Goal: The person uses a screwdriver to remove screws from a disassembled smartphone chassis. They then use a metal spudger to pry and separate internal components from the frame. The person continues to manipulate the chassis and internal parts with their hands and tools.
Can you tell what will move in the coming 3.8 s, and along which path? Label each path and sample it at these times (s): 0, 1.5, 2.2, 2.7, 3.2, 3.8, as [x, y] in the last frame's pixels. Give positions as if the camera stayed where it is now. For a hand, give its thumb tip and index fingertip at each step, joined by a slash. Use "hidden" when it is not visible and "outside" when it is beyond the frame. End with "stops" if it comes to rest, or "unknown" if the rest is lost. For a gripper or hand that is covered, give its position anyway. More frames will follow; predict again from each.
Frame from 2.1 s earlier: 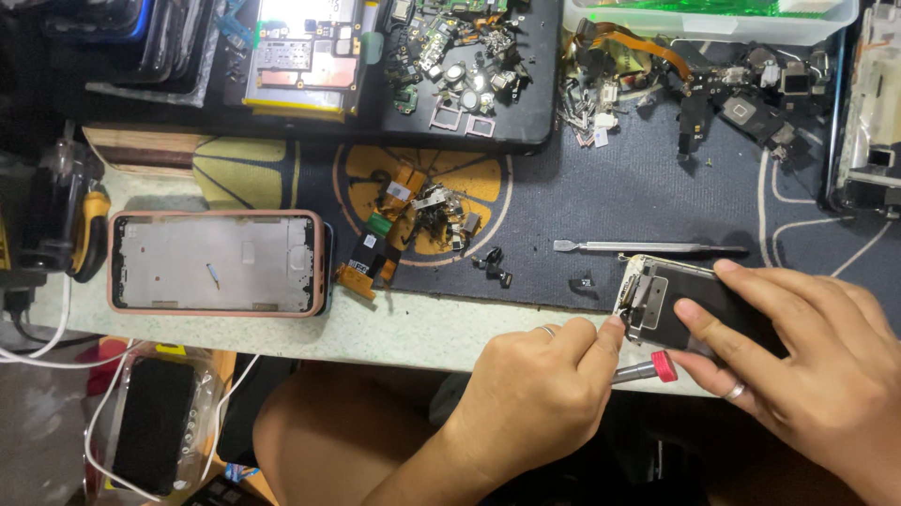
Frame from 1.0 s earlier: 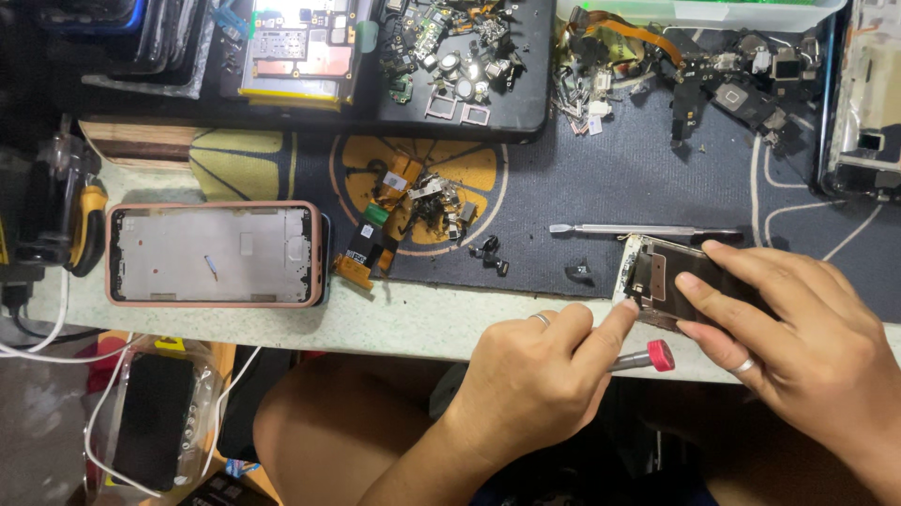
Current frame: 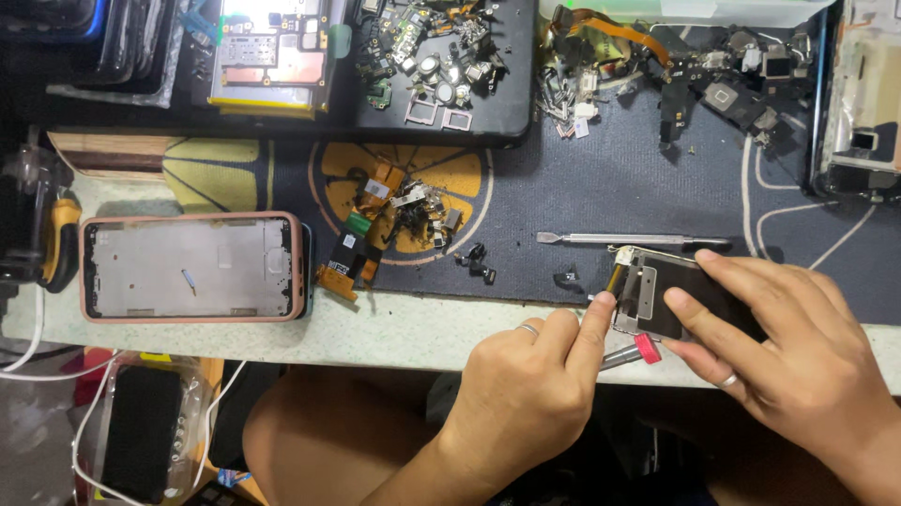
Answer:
red-capped precision screwdriver: [614, 358] [604, 360] [618, 361] [621, 359] [622, 357] [546, 318]
left hand: [580, 354]/[603, 293] [582, 359]/[607, 313] [598, 365]/[636, 316] [600, 367]/[635, 311] [599, 368]/[633, 309] [550, 323]/[565, 301]
right hand: [677, 352]/[676, 294] [669, 362]/[674, 306] [670, 353]/[671, 306] [661, 361]/[643, 299] [660, 363]/[640, 296] [650, 367]/[637, 295]

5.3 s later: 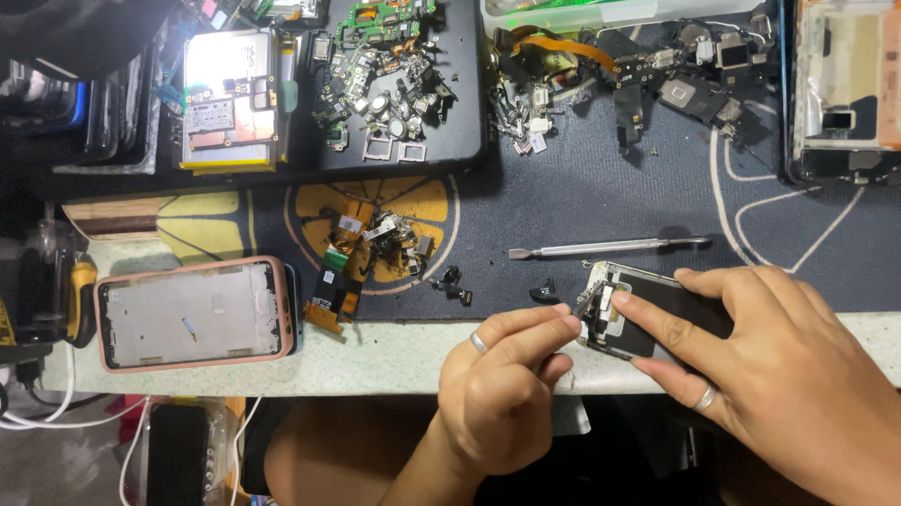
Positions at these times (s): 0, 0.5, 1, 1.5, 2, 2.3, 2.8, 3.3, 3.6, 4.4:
red-capped precision screwdriver: [553, 354] [554, 362] [561, 360] [554, 354] [546, 345] [548, 351] [552, 357] [571, 378] [591, 371] [577, 344]
left hand: [570, 346]/[528, 374] [570, 355]/[532, 395] [576, 359]/[540, 395] [575, 354]/[534, 389] [568, 349]/[519, 369] [574, 349]/[525, 375] [582, 353]/[532, 379] [593, 414]/[559, 435] [613, 399]/[577, 431] [595, 390]/[597, 370]

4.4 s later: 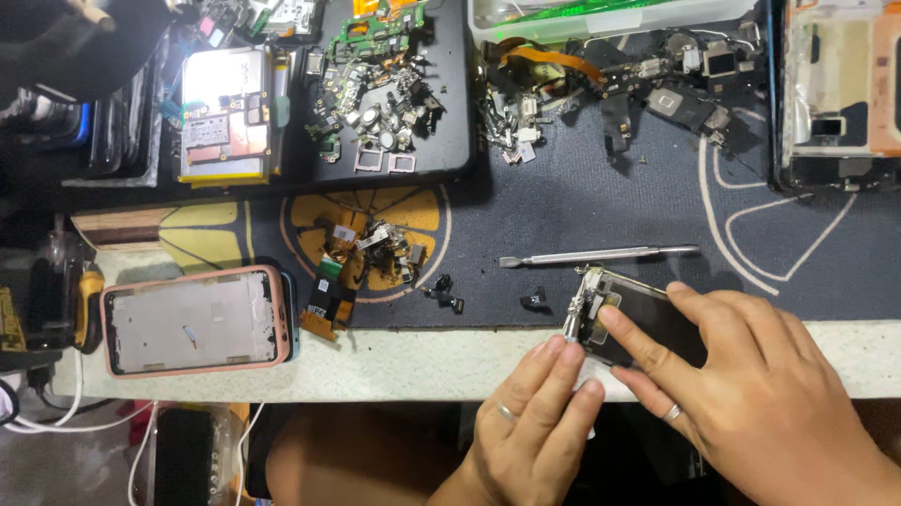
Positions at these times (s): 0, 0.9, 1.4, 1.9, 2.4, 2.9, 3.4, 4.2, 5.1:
white-framed phone screen assembly: [650, 327] [653, 336] [653, 332] [651, 334] [649, 333] [662, 338] [682, 340] [672, 343] [674, 330]
red-capped precision screwdriver: [567, 351] [568, 363] [568, 360] [500, 334] [538, 258] [531, 242] [487, 239] [503, 244] [519, 253]
left hand: [585, 397]/[586, 377] [577, 416]/[569, 414] [560, 408]/[559, 410] [535, 361]/[422, 345] [546, 250]/[496, 229] [525, 218]/[478, 195] [462, 206]/[410, 191] [498, 212]/[445, 190] [513, 226]/[510, 181]
right hand: [634, 383]/[611, 316] [631, 387]/[610, 325] [630, 391]/[606, 320] [630, 393]/[610, 320] [638, 396]/[612, 325] [643, 386]/[622, 322] [664, 391]/[661, 311] [648, 386]/[646, 317] [646, 375]/[626, 318]

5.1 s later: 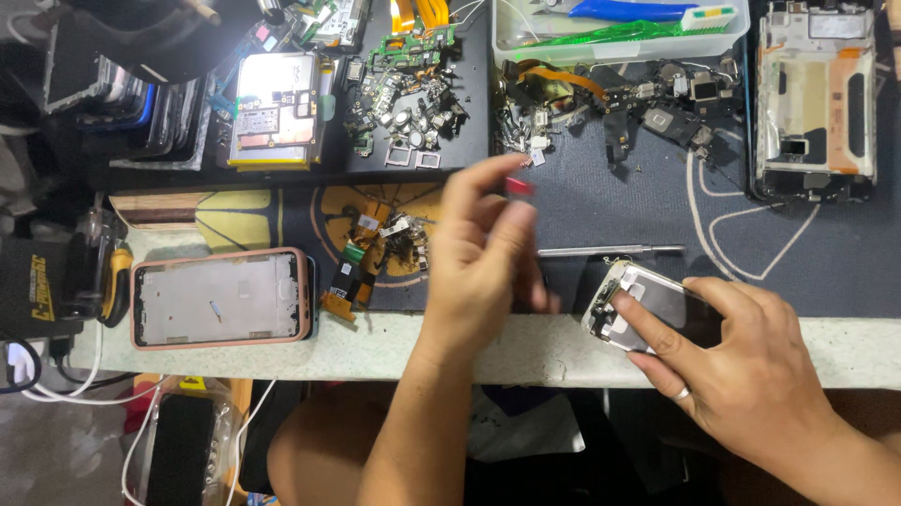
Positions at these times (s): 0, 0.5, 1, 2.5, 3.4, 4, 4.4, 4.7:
white-framed phone screen assembly: [662, 318] [656, 305] [643, 302] [658, 298] [676, 298] [649, 193] [660, 167] [677, 160]
red-capped precision screwdriver: [528, 239] [551, 253] [543, 248] [541, 246] [550, 256] [530, 236] [537, 250] [552, 268]
left hand: [525, 213]/[523, 177] [600, 280]/[588, 218] [584, 272]/[579, 210] [583, 272]/[571, 212] [582, 292]/[588, 227] [571, 259]/[554, 189] [573, 250]/[566, 203] [588, 250]/[583, 214]
right hand: [636, 361]/[620, 306] [628, 350]/[609, 294] [622, 345]/[626, 277] [631, 351]/[652, 275] [702, 354]/[707, 289] [713, 240]/[759, 155] [710, 233]/[758, 128] [721, 231]/[726, 146]

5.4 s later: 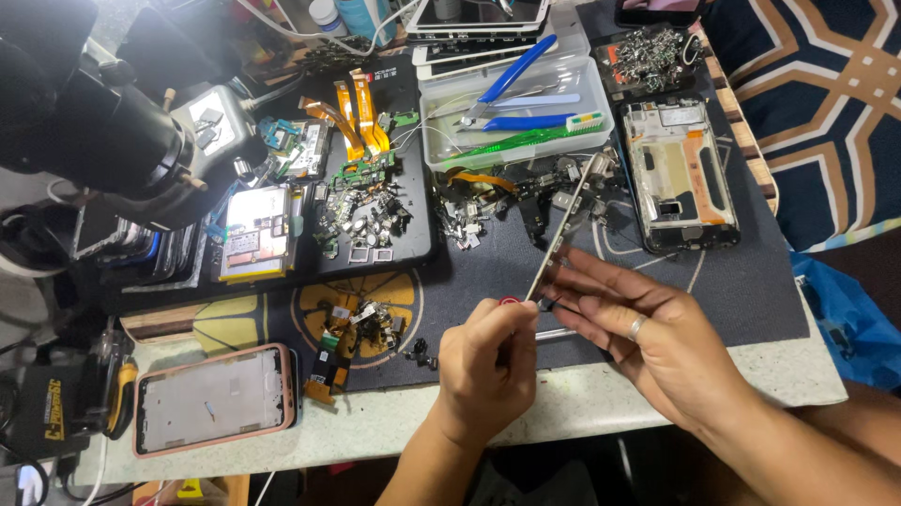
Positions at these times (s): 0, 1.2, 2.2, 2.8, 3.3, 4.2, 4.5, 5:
white-framed phone screen assembly: [562, 228] [611, 255] [530, 229] [538, 228] [539, 232] [545, 236] [548, 239] [610, 268]
red-capped precision screwdriver: [508, 309] [540, 348] [487, 301] [490, 301] [490, 305] [495, 308] [498, 330] hidden
left hand: [530, 315]/[521, 300] [548, 346]/[563, 341] [539, 314]/[494, 241] [539, 317]/[497, 246] [538, 320]/[498, 249] [544, 324]/[505, 254] [546, 322]/[513, 270] [554, 327]/[551, 304]
right hand: [593, 303]/[567, 260] [610, 276]/[595, 280] [591, 308]/[589, 260] [599, 306]/[593, 259] [597, 315]/[594, 265] [597, 314]/[600, 267] [592, 308]/[591, 267] [605, 285]/[592, 276]

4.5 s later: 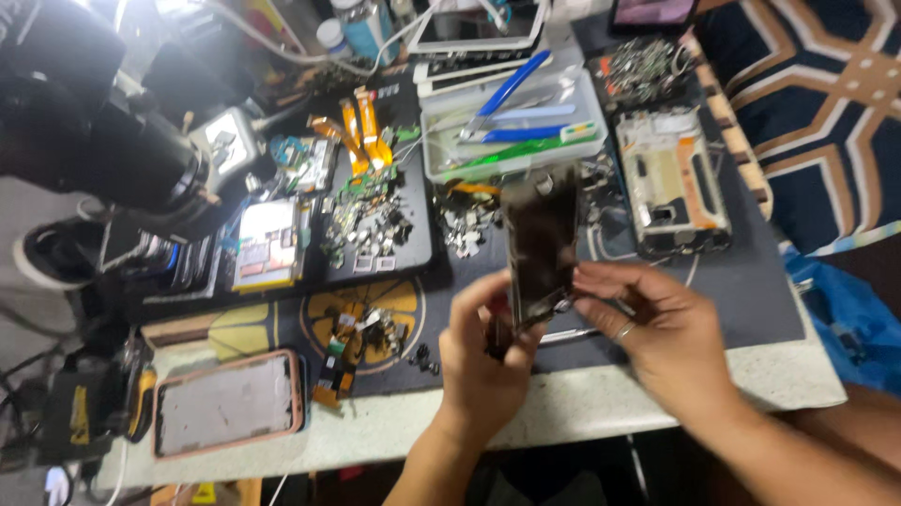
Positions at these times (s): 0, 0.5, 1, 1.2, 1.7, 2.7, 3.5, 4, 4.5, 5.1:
white-framed phone screen assembly: [542, 245] [601, 271] [599, 268] [586, 261] [575, 265] [646, 278] [632, 283] [638, 280] [640, 275] [636, 283]
red-capped precision screwdriver: [494, 333] hidden hidden hidden [501, 342] [542, 333] [528, 321] [541, 327] [545, 340] [522, 329]
left hand: [541, 325]/[506, 275] [547, 329]/[541, 306] [548, 328]/[545, 303] [548, 327]/[536, 299] [536, 329]/[515, 279] [583, 353]/[578, 328] [560, 339]/[557, 312] [558, 338]/[567, 320] [551, 345]/[574, 329] [544, 339]/[543, 317]
right hand: [587, 311]/[585, 272] [599, 289]/[587, 280] [599, 287]/[587, 284] [595, 287]/[588, 278] [604, 301]/[613, 277] [629, 314]/[623, 239] [629, 280]/[619, 225] [628, 282]/[625, 222] [624, 300]/[627, 222] [617, 313]/[620, 223]

